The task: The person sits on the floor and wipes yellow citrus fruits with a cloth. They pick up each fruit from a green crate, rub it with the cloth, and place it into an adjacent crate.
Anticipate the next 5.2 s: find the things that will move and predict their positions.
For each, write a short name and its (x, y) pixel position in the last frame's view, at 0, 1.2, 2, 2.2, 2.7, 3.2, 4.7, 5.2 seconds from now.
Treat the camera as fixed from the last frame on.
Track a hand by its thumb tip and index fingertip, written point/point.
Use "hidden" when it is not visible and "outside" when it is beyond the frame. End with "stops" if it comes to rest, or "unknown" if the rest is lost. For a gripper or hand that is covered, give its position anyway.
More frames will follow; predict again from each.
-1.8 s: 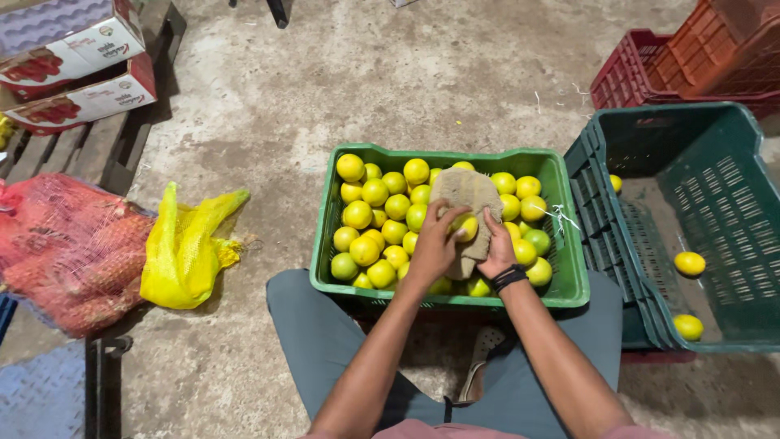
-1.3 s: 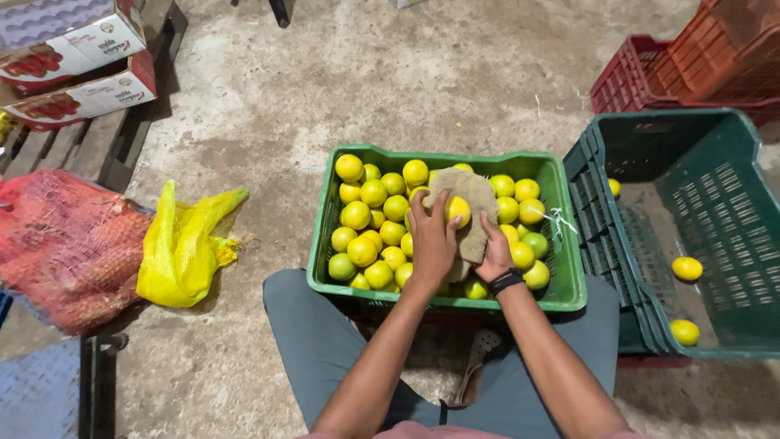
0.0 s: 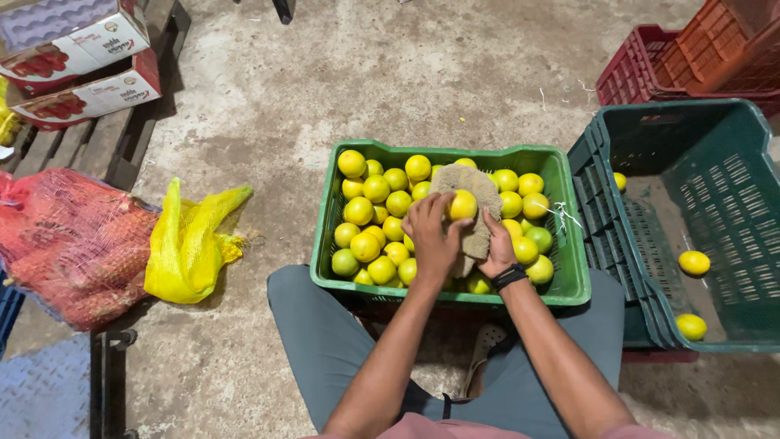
yellow citrus fruit: (461, 206) (465, 211) (468, 213) (464, 212) (459, 221) (466, 217) (470, 222) (468, 224)
left hand: (468, 222)/(452, 196) (474, 224)/(456, 197) (471, 236)/(458, 199) (466, 225)/(451, 202) (469, 233)/(452, 207) (469, 230)/(459, 199) (479, 235)/(467, 207) (479, 232)/(459, 202)

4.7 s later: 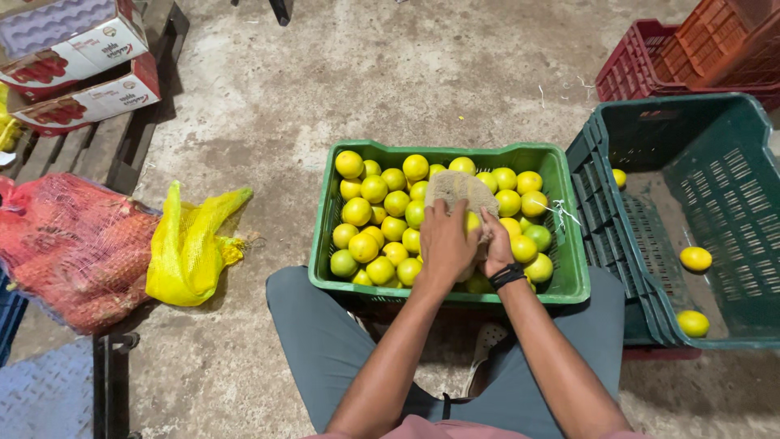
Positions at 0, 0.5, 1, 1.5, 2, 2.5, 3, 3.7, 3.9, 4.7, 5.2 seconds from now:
yellow citrus fruit: (468, 222) (466, 224) (464, 224) (469, 223) (470, 228) (472, 232) (471, 232) (465, 241) (469, 238) (471, 241) (469, 232)
left hand: (477, 234)/(465, 206) (477, 231)/(456, 202) (474, 233)/(456, 204) (479, 230)/(459, 203) (473, 248)/(474, 211) (481, 246)/(469, 207) (477, 250)/(471, 210) (478, 239)/(463, 222) (475, 249)/(474, 225) (474, 256)/(472, 215) (474, 246)/(465, 223)

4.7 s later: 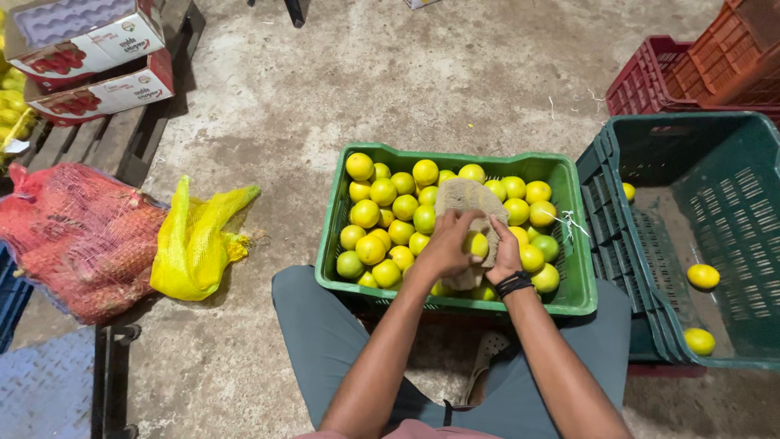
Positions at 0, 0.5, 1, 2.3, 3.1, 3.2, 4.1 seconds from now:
beige cloth: (470, 226) (464, 221) (470, 218) (453, 226) (423, 225) (417, 223) (429, 219)
yellow citrus fruit: (475, 245) (474, 235) (465, 219) (460, 213) (583, 188) (695, 212) hidden
yellow-green citrus fruit: hidden hidden hidden hidden (452, 185) (452, 185) (467, 175)
left hand: (478, 260)/(478, 219) (478, 249)/(470, 226) (484, 236)/(467, 203) (401, 203)/(441, 201) (395, 211)/(413, 202) (387, 206)/(404, 198) (397, 220)/(417, 202)
right hand: (492, 218)/(477, 212) (486, 215)/(470, 210) (485, 216)/(473, 212) (479, 210)/(462, 203) (563, 210)/(603, 180) (668, 220)/(713, 204) (461, 183)/(463, 160)

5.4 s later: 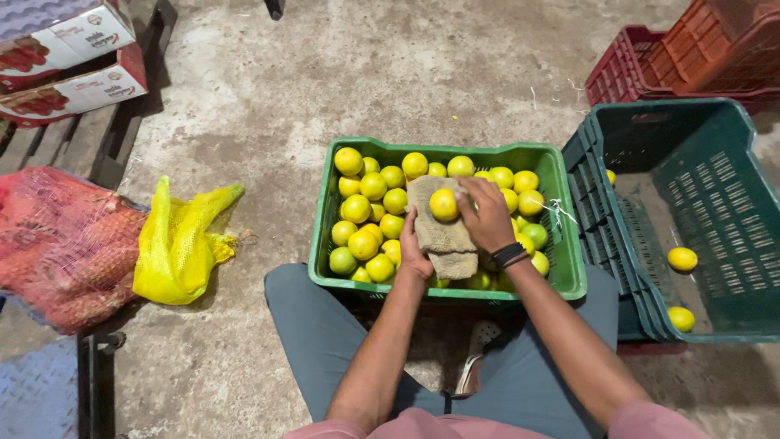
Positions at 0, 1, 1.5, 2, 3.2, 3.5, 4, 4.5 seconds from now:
right hand: (451, 201)/(452, 183) (444, 221)/(455, 185) (449, 215)/(455, 189) stops

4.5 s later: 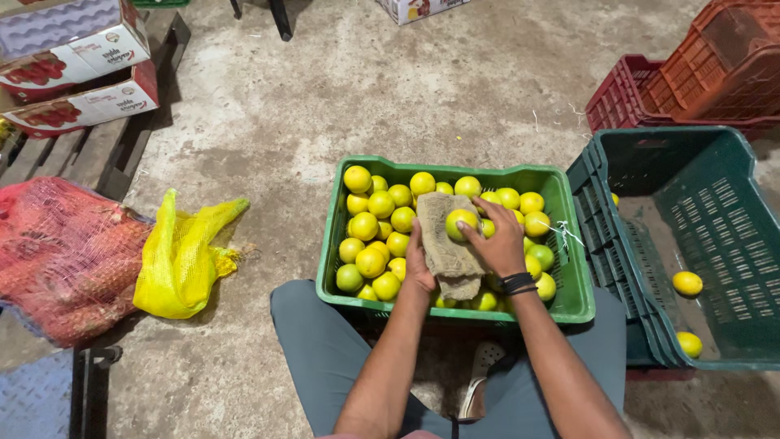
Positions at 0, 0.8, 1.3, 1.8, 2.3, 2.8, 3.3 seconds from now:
yellow-green citrus fruit: (462, 224) (454, 233) stops
right hand: (457, 232)/(471, 202) (450, 242)/(457, 215) (451, 239)/(460, 212) (455, 254)/(458, 219) (454, 248)/(459, 223) (454, 246)/(460, 223) (450, 240)/(457, 213)

